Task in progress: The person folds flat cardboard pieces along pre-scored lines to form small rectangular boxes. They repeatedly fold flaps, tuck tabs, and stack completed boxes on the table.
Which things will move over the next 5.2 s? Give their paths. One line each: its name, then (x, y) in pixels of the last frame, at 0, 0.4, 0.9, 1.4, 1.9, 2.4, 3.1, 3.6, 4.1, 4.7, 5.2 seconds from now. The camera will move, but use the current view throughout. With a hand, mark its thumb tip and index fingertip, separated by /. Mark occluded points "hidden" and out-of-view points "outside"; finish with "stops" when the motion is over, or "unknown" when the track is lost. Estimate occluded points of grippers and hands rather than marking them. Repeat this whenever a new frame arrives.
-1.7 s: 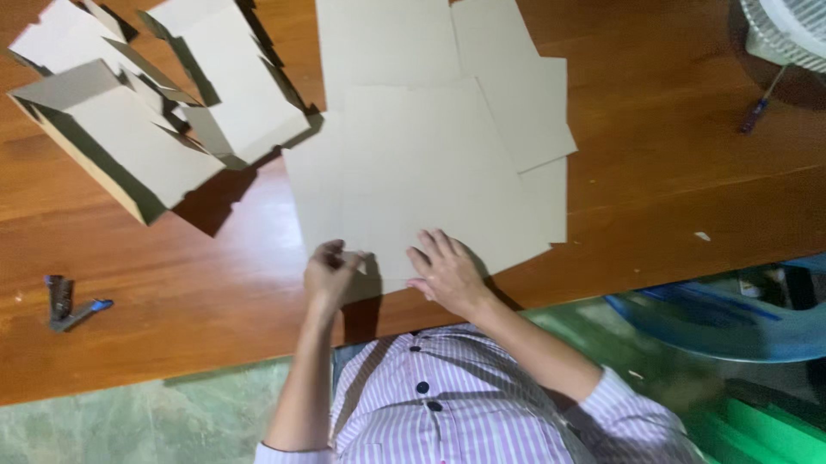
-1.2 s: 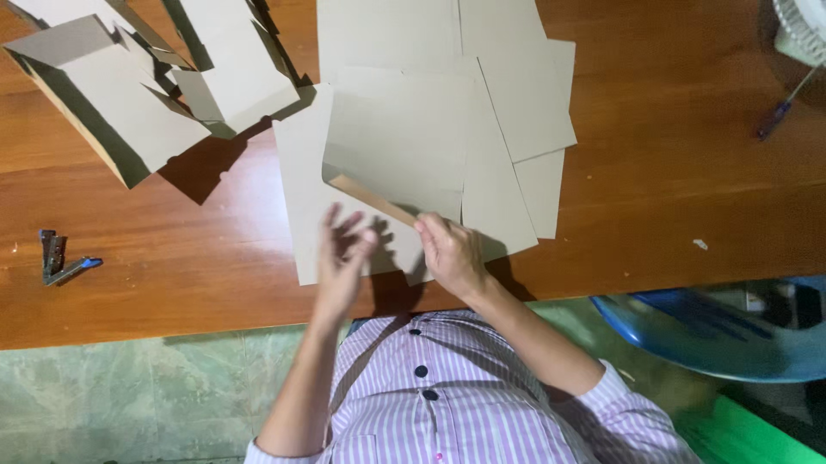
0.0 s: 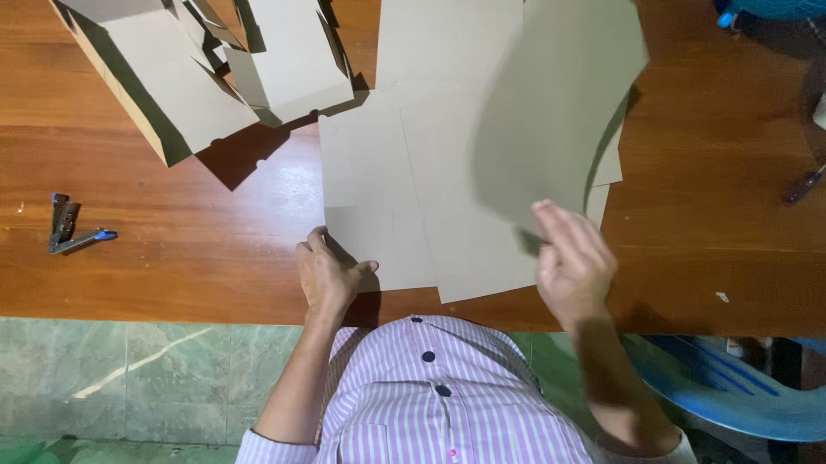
tan cardboard box blank: (555, 122) (499, 171) (502, 169) (483, 175) (523, 143) (569, 144) (533, 149) (507, 148) (485, 156) (489, 167) (490, 176)
flat grey cardboard sheet: hidden hidden hidden hidden hidden (532, 184) (479, 160) (448, 187) (474, 180) stops
left hand: (376, 266)/(320, 229) (428, 264)/(413, 250) (444, 264)/(429, 248) (435, 227)/(444, 224) (475, 242)/(488, 219) (503, 273)/(515, 240) (449, 222)/(457, 230) (405, 248)/(420, 254) (449, 288)/(450, 261) (449, 279)/(454, 275) (442, 276)/(444, 277)
right hand: (559, 236)/(541, 210) (523, 271)/(506, 248) (516, 276)/(506, 245) (522, 275)/(509, 253) (466, 302)/(496, 240) (498, 284)/(509, 242) (563, 242)/(549, 249) (527, 258)/(505, 247) (455, 307)/(464, 259) (471, 298)/(481, 257) (505, 280)/(499, 282)

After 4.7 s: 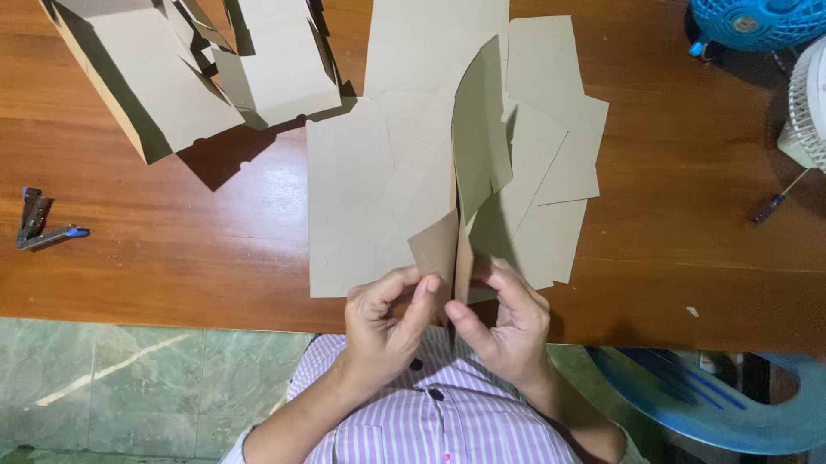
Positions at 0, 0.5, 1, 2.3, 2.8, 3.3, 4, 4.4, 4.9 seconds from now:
tan cardboard box blank: (472, 174) (474, 184) (475, 177) (446, 208) (458, 231) (443, 230) (445, 230) (450, 234) (466, 230)
left hand: (432, 284)/(437, 280) (426, 281)/(427, 282) (435, 290)/(431, 287) (315, 221)/(307, 201) (356, 235)/(350, 226) (362, 227)/(352, 218) (345, 220)/(354, 226) (356, 231)/(361, 230) (393, 242)/(396, 224)
right hand: (454, 303)/(464, 263) (487, 287)/(481, 289) (451, 315)/(462, 288) (559, 226)/(561, 207) (538, 239)/(539, 231) (520, 241)/(536, 223) (405, 272)/(400, 228) (407, 272)/(405, 226) (415, 264)/(414, 224)

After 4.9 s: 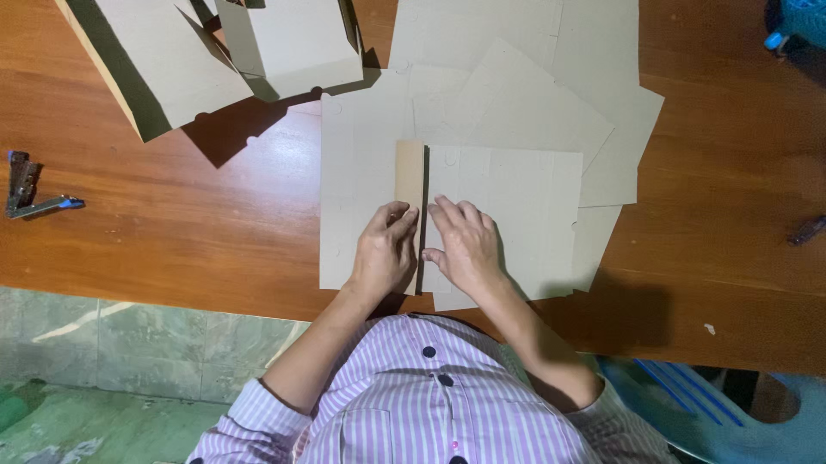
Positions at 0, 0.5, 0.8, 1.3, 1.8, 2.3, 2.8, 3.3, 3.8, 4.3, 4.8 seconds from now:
tan cardboard box blank: (488, 222) (488, 224) (485, 222) (488, 218) (489, 220) (488, 220) (474, 212) (459, 214) (481, 217) (488, 212) (487, 214)
left hand: (409, 229)/(414, 209) (399, 211)/(403, 205) (396, 159)/(385, 166) (400, 212)/(394, 213) (400, 201)/(395, 208) (389, 269)/(393, 270) (370, 209)/(375, 201) (393, 226)/(399, 238) (457, 259)/(461, 223) (462, 270)/(460, 232) (461, 270)/(464, 228)
right hand: (430, 252)/(432, 210) (416, 237)/(420, 201) (417, 234)/(420, 199) (418, 232)/(421, 198) (420, 233)/(422, 199) (424, 226)/(425, 195) (467, 240)/(466, 221) (441, 249)/(438, 220) (502, 221)/(497, 203) (430, 198)/(453, 181) (434, 153)/(458, 161)

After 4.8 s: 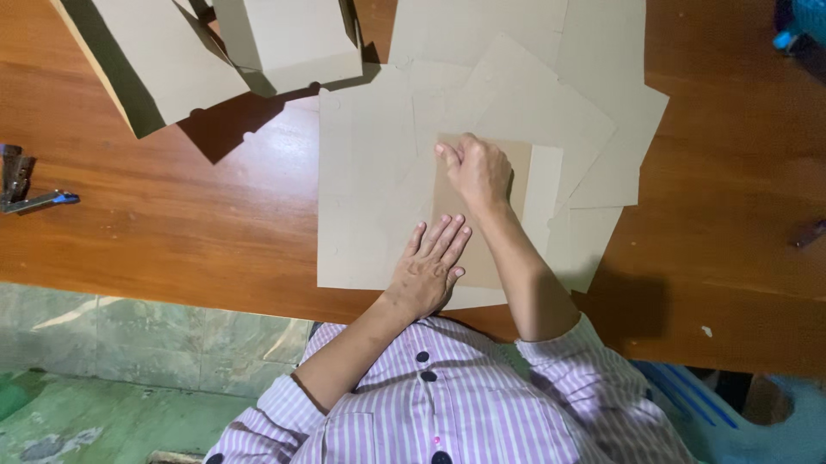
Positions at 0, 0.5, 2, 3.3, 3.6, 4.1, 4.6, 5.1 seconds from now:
tan cardboard box blank: (490, 213) (492, 215) (446, 189) (453, 274) (509, 264) (410, 136) (451, 136) (442, 180)
left hand: (462, 269)/(466, 227) (439, 187)/(438, 193) (388, 238)/(401, 209) (434, 407)/(432, 243) (422, 269)/(416, 202) (382, 184)/(394, 202) (423, 224)/(433, 259) (337, 148)/(365, 147)
right hand: (438, 149)/(462, 158) (437, 146)/(466, 158) (486, 244)/(500, 217) (451, 304)/(447, 240) (541, 227)/(502, 186) (501, 286)/(440, 276) (442, 251)/(429, 256) (420, 276)/(412, 288)

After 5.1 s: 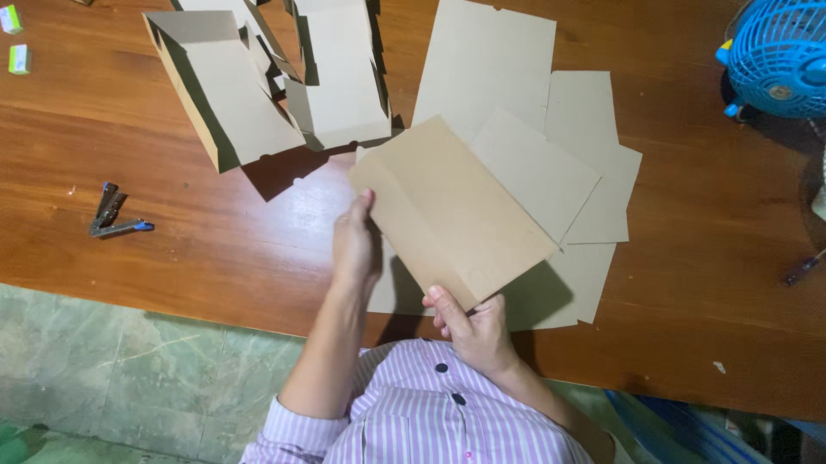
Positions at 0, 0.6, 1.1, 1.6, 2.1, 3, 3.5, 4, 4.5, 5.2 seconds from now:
tan cardboard box blank: (452, 213) (512, 230) (482, 197) (486, 213) (486, 206) (483, 209) (483, 203) (515, 234) (471, 319) (443, 324)
left hand: (366, 191)/(387, 191) (427, 251)/(437, 231) (424, 243)/(403, 207) (427, 286)/(443, 274) (432, 273)/(439, 259) (463, 286)/(457, 242) (465, 277)/(458, 233) (503, 288)/(511, 276) (434, 297)/(444, 290) (425, 295)/(429, 288)
right hand: (436, 290)/(428, 302) (541, 254)/(499, 256) (523, 244)/(527, 236) (484, 302)/(479, 290) (484, 285)/(493, 276) (472, 287)/(497, 258) (497, 286)/(528, 259) (532, 295)/(551, 265) (491, 308)/(509, 249) (471, 294)/(471, 283)

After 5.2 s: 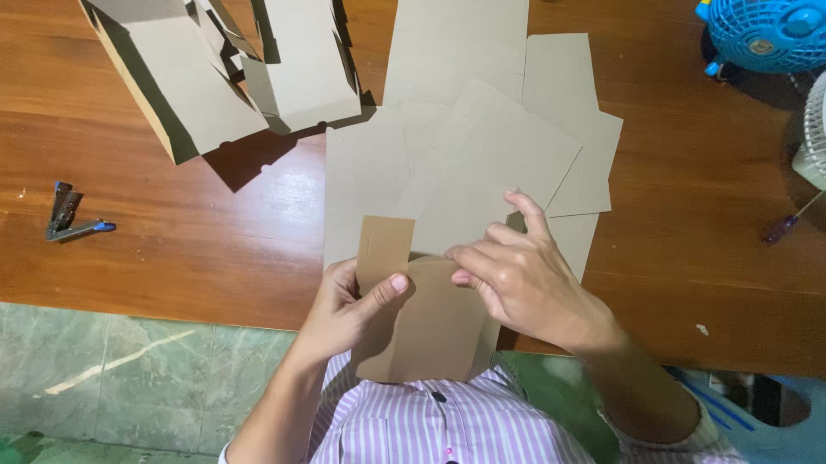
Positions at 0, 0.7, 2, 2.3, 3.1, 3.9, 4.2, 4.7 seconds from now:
tan cardboard box blank: (426, 307) (420, 308) (476, 295) (431, 279) (440, 298) (451, 322) (452, 324) (443, 328)
left hand: (406, 278)/(411, 271) (386, 264)/(373, 237) (455, 267)/(458, 266) (397, 258)/(405, 255) (443, 218)/(445, 201) (458, 279)/(454, 280) (454, 279)/(460, 281) (469, 281)/(466, 276)
right hand: (453, 275)/(454, 263) (501, 223)/(484, 203) (519, 220)/(537, 206) (528, 193)/(534, 149) (491, 262)/(496, 250) (519, 280)/(544, 245) (518, 294)/(519, 253) (505, 280)/(500, 278)

